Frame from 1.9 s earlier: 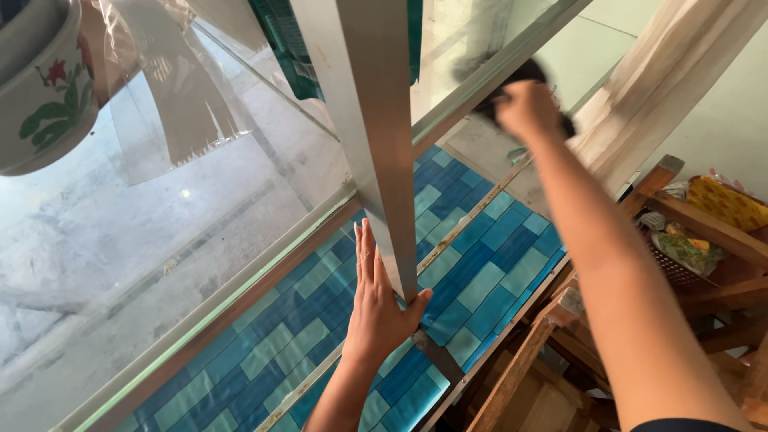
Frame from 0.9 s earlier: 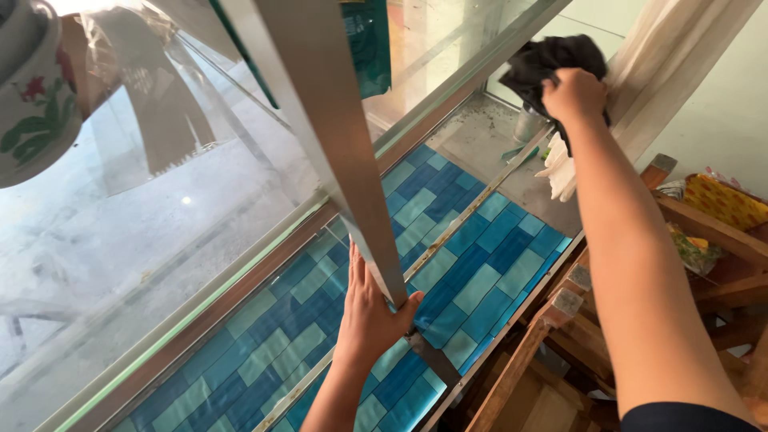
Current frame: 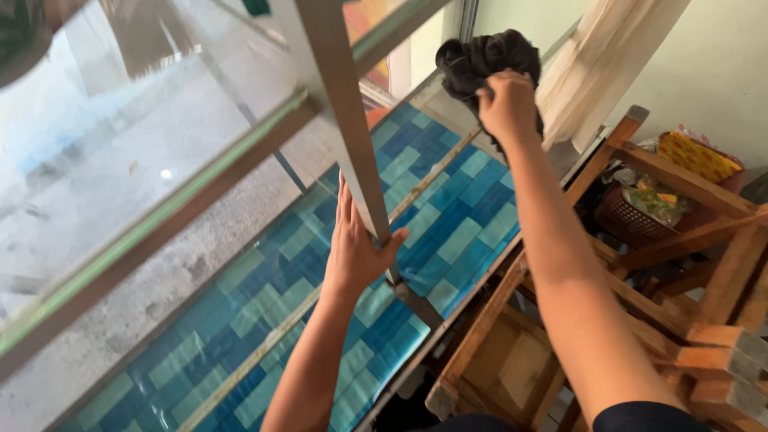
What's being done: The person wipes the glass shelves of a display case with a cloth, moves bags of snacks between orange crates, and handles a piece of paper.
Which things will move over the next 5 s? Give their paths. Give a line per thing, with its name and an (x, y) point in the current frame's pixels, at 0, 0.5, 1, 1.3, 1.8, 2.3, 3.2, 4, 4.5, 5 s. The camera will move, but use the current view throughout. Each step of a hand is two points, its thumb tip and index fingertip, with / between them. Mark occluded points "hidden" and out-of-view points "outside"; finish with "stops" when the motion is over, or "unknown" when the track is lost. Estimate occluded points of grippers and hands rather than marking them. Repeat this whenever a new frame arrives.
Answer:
dark cleaning cloth: (487, 72) (449, 152) (422, 261) (411, 221) (461, 177) (474, 203) (357, 321) outside (175, 372) outside
left hand: (408, 231)/(364, 177) (398, 239)/(364, 197) (396, 317)/(386, 292) (393, 327)/(379, 301) (381, 331)/(371, 304) (382, 325)/(372, 302) outside/(270, 409) outside outside outside
right hand: (479, 91)/(489, 94) (459, 172)/(461, 164) (411, 268)/(406, 245) (408, 227)/(405, 207) (453, 183)/(459, 167) (472, 205)/(486, 192) (357, 305)/(349, 299) outside/(236, 420) (165, 390)/(149, 365) outside

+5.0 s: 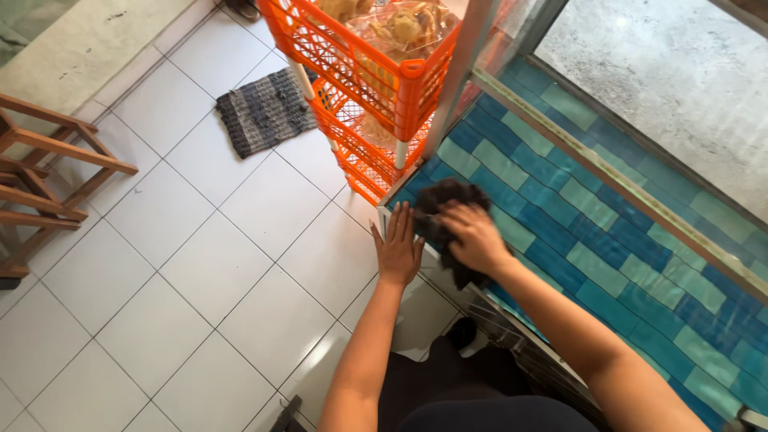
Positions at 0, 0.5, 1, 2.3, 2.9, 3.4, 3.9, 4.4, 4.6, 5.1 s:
dark cleaning cloth: (454, 222) (476, 165) (475, 159) (575, 280) (520, 189) (516, 203) (504, 241) (506, 167) (455, 203) (436, 254)
left hand: (423, 238)/(410, 211) (422, 243)/(413, 217) (423, 244)/(412, 217) (416, 242)/(404, 215) (416, 239)/(403, 212) (417, 239)/(404, 212) (416, 238)/(403, 211) (421, 244)/(407, 216) (423, 245)/(408, 215) (406, 256)/(399, 224)
right hand: (456, 237)/(441, 213) (461, 174)/(450, 159) (459, 175)/(441, 160) (554, 284)/(578, 253) (508, 186)/(511, 166) (506, 206)/(507, 185) (498, 245)/(495, 222) (497, 164)/(501, 142) (448, 213)/(440, 192) (434, 266)/(420, 248)

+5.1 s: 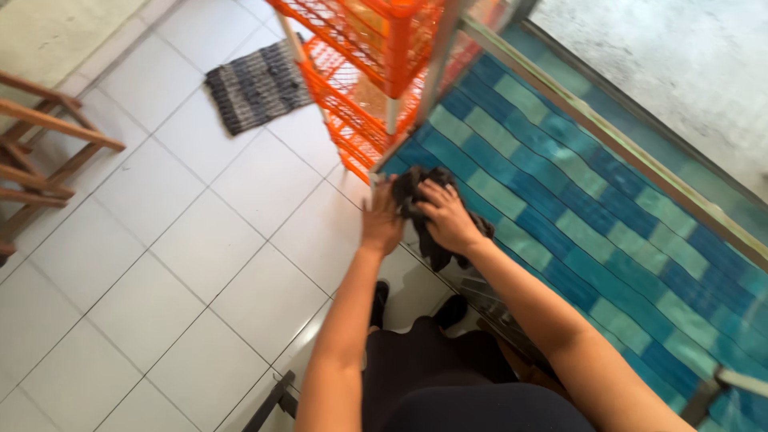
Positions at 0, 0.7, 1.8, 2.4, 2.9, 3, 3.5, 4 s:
dark cleaning cloth: (432, 210) (569, 245) outside outside outside outside outside outside
left hand: (403, 214)/(397, 182) (343, 217)/(345, 205) outside outside outside outside outside outside
right hand: (430, 222)/(417, 204) (544, 249)/(566, 234) outside outside outside outside outside outside

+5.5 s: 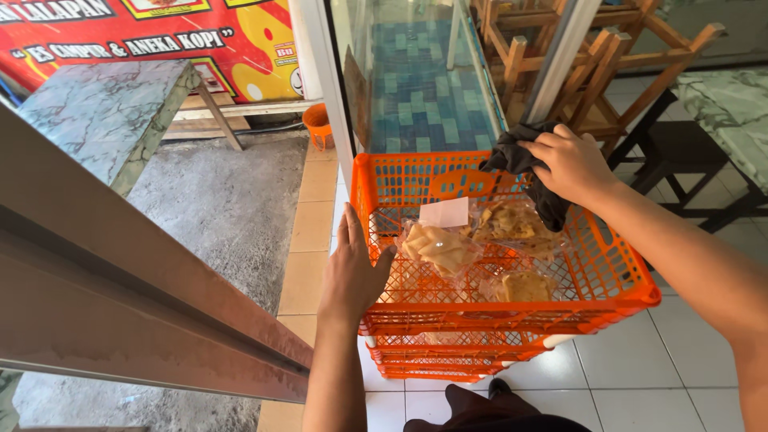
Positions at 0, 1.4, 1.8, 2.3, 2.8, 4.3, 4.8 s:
dark cleaning cloth: (528, 162) (346, 259) (357, 205) (364, 281) (446, 319) (590, 226) (596, 228)
clear bag of pale crackers: (436, 247) (436, 247) (436, 247) (436, 247) (436, 247) (450, 246) (444, 192)
left hand: (394, 250)/(344, 205) (354, 280)/(356, 256) (350, 286)/(348, 255) (337, 299)/(352, 274) (325, 308)/(327, 272) (407, 258)/(422, 204) (410, 213)/(406, 173)
right hand: (536, 169)/(524, 146) (359, 267)/(339, 260) (351, 209)/(342, 199) (374, 287)/(359, 273) (487, 347)/(444, 330) (600, 218)/(611, 211) (601, 217)/(616, 212)

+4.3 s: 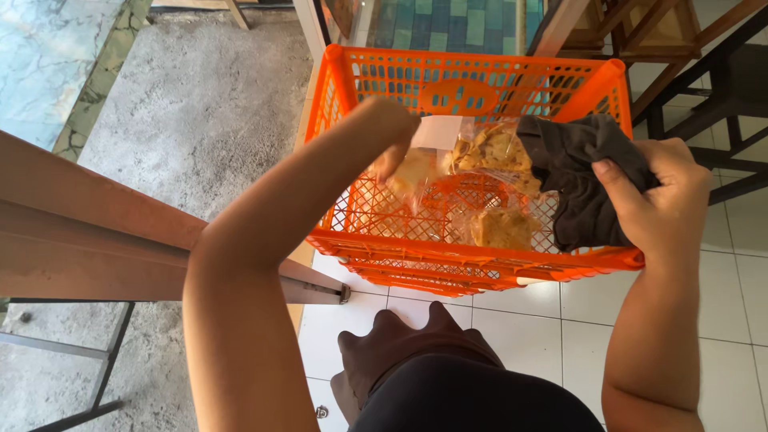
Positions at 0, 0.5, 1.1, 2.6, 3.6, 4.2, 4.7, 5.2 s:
dark cleaning cloth: (583, 174) (589, 177) (594, 179) (594, 176) (596, 175) (599, 180) (700, 204) (739, 385)
white paper slip: (438, 132) (438, 132) (438, 132) (464, 166) (481, 182) (470, 169) (464, 156) (400, 249)
white paper slip with writing: hidden hidden hidden hidden hidden hidden (509, 136) (423, 218)
clear bag of pale crackers: (409, 174) (421, 108) (388, 128) stops
clear bag of golden chips: (492, 154) (492, 154) (492, 154) (516, 171) (523, 176) (514, 169) (531, 197) (531, 197)
left hand: (379, 178)/(410, 118) (400, 126)/(402, 77) (429, 126)/(446, 104) (476, 156)/(491, 146) (509, 163)/(516, 151) (487, 144)/(492, 139) (473, 112)/(484, 104) unknown
right hand: (597, 167)/(615, 159) (599, 165)/(620, 162) (602, 167)/(624, 163) (607, 165)/(624, 158) (607, 164)/(625, 161) (610, 167)/(629, 163) (767, 218)/(763, 219) outside

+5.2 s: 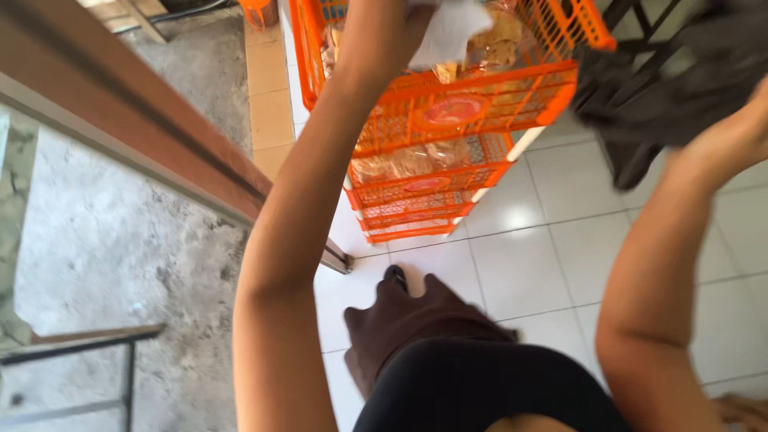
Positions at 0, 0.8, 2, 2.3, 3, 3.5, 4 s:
dark cleaning cloth: (666, 90) (401, 318) (179, 258) (158, 221) (140, 123) (129, 35) (166, 15)
white paper slip: (393, 124) (341, 282) (138, 244) (117, 213) (102, 103) (102, 27) outside
white paper slip with writing: (399, 103) (310, 259) (77, 263) (84, 199) (102, 82) (98, 11) hidden
right hand: (747, 74)/(744, 43) (367, 302)/(364, 278) (145, 234)/(155, 236) (122, 201)/(124, 203) (119, 101)/(127, 104) (109, 17)/(109, 6) outside

